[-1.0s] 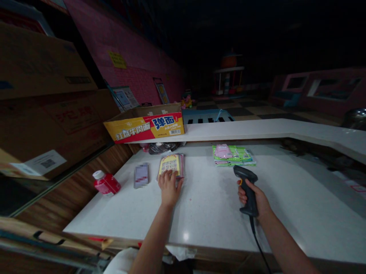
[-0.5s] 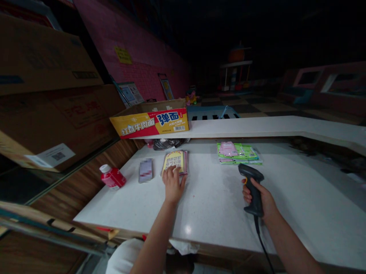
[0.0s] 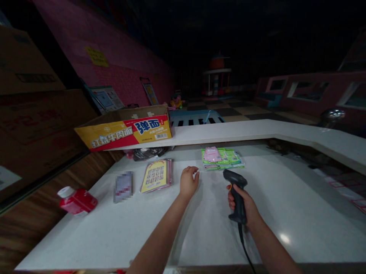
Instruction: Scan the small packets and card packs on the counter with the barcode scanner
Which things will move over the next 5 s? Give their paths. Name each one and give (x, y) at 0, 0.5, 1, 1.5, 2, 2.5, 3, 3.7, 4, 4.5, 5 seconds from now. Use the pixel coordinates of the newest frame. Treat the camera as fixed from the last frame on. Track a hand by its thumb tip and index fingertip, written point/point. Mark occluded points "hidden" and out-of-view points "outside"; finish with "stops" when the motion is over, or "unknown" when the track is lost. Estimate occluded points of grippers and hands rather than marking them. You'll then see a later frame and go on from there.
black barcode scanner: (238, 193) (237, 191) (237, 192) (238, 191) (237, 194) (223, 199) (222, 199) (236, 192) (237, 192) (238, 192) (244, 187)
small pink packet: (213, 155) (213, 155) (214, 153) (218, 154) (194, 168) (191, 168) (191, 168) (188, 172) (185, 170) (180, 169) (179, 168)
left hand: (197, 173)/(199, 171) (217, 158)/(205, 154) (217, 157)/(207, 154) (218, 161)/(211, 158) (194, 172)/(190, 173) (188, 172)/(188, 173) (188, 173)/(187, 174) (192, 179)/(194, 178) (196, 181)/(189, 175) (191, 179)/(184, 173) (216, 165)/(216, 158)
right hand: (233, 185)/(229, 188) (232, 182)/(228, 186) (232, 182)/(228, 186) (233, 182)/(229, 186) (231, 186)/(227, 189) (212, 198)/(215, 198) (211, 197)/(216, 200) (230, 186)/(227, 189) (231, 185)/(228, 189) (232, 184)/(229, 188) (240, 179)/(237, 182)

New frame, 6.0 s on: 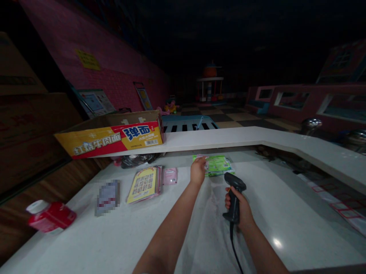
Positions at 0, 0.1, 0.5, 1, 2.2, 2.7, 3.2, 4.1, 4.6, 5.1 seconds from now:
black barcode scanner: (235, 196) (235, 195) (235, 197) (235, 198) (216, 213) (225, 199) (225, 198) (225, 199) (227, 197) (227, 194)
small green packet: (201, 161) (202, 160) (187, 176) (182, 176) (183, 177) (182, 178) (173, 173) (171, 174) stops
left hand: (204, 163)/(209, 157) (200, 162)/(203, 159) (174, 182)/(180, 182) (182, 185)/(180, 184) (181, 184)/(180, 185) (180, 184)/(178, 186) (173, 174)/(169, 174) (175, 185)/(178, 176) (184, 182)/(185, 176) (205, 166)/(193, 163)
right hand: (230, 186)/(228, 190) (230, 186)/(228, 190) (230, 188)/(228, 191) (230, 189)/(227, 192) (204, 212)/(210, 216) (218, 192)/(216, 193) (220, 191)/(218, 193) (219, 192)/(217, 193) (222, 190)/(219, 192) (223, 186)/(219, 190)

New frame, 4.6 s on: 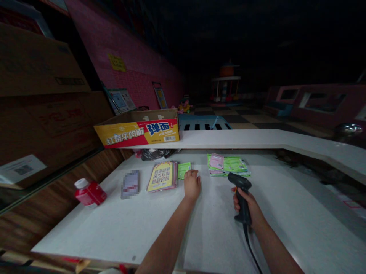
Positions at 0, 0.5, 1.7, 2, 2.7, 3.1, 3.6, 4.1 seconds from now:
black barcode scanner: (242, 196) (242, 193) (236, 201) (233, 204) (243, 198) stops
small pink packet: (216, 161) (217, 158) (200, 171) (200, 171) (201, 173) (198, 171) (184, 167) (184, 169)
left hand: (198, 177)/(199, 172) (219, 164)/(208, 160) (197, 177)/(198, 178) (197, 177)/(197, 181) (199, 178)/(199, 179) (192, 175)/(193, 173) (182, 172)/(180, 166) (188, 179)/(192, 172)
right hand: (237, 188)/(233, 190) (239, 184)/(234, 188) (226, 197)/(226, 195) (222, 201)/(226, 204) (238, 190)/(234, 191) stops

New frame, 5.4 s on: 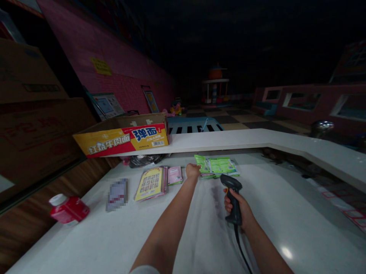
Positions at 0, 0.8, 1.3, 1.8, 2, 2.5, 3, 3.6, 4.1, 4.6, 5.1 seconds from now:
black barcode scanner: (233, 197) (226, 208) (226, 210) (233, 201) (234, 199) (234, 199) (233, 199) (233, 199) (232, 197) (233, 197) (231, 201)
small green packet: (202, 164) (191, 178) (191, 179) (191, 179) (190, 180) (175, 172) (172, 173) (173, 176) stops
small silver packet: hidden (204, 168) (204, 168) (204, 168) (204, 168) (204, 168) (204, 168) (204, 168) (204, 166) (198, 171) (198, 185)
left hand: (200, 166)/(197, 167) (189, 183)/(189, 183) (189, 185)/(189, 183) (189, 183)/(188, 182) (189, 185)/(186, 182) (169, 176)/(172, 171) (177, 179)/(178, 174) (187, 180)/(189, 175) (201, 172)/(197, 169) (193, 171)/(192, 174) (190, 180)/(190, 183)
right hand: (229, 189)/(225, 191) (216, 201)/(219, 204) (215, 207)/(220, 211) (227, 194)/(224, 197) (230, 193)/(226, 195) (228, 191)/(226, 194) (228, 191)/(225, 194) (228, 190)/(226, 193) (228, 188)/(225, 193) (228, 189)/(225, 192) (224, 196)/(223, 198)

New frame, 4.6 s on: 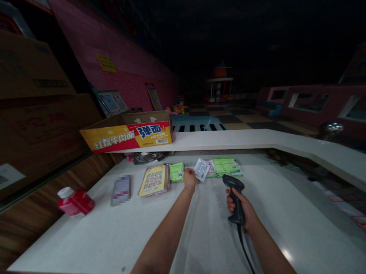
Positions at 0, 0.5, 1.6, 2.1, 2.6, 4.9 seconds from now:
small silver packet: (201, 170) (201, 183) (201, 183) (200, 182) hidden (177, 171)
left hand: (196, 169)/(195, 173) (193, 179)/(193, 181) (192, 180)/(193, 178) (192, 180)/(193, 178) unknown
right hand: (231, 188)/(228, 192) (227, 195)/(226, 198) (224, 192)/(223, 196) (230, 191)/(225, 194) (231, 190)/(227, 192) (234, 186)/(230, 189)

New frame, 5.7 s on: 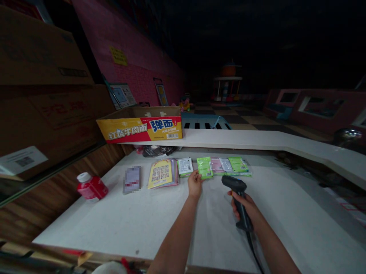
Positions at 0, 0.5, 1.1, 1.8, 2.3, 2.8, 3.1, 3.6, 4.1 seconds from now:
black barcode scanner: (238, 199) (239, 201) (242, 196) (243, 196) (243, 196) (243, 196) (242, 194) (246, 193) (246, 193)
small green packet: (205, 167) (204, 167) (205, 168) (176, 163) stops
left hand: (203, 173)/(201, 171) (203, 174)/(201, 171) (203, 175)/(202, 172) (175, 163)/(176, 164) (164, 165)/(161, 166) (162, 170)/(157, 170) (168, 161)/(163, 157) (210, 168)/(208, 166) unknown
right hand: (231, 192)/(230, 194) (228, 195)/(233, 201) (239, 189)/(234, 191) (239, 189)/(234, 192) (238, 189)/(234, 191) (238, 188)/(234, 191) (239, 187)/(234, 189) (243, 184)/(238, 188) (244, 183)/(238, 187)

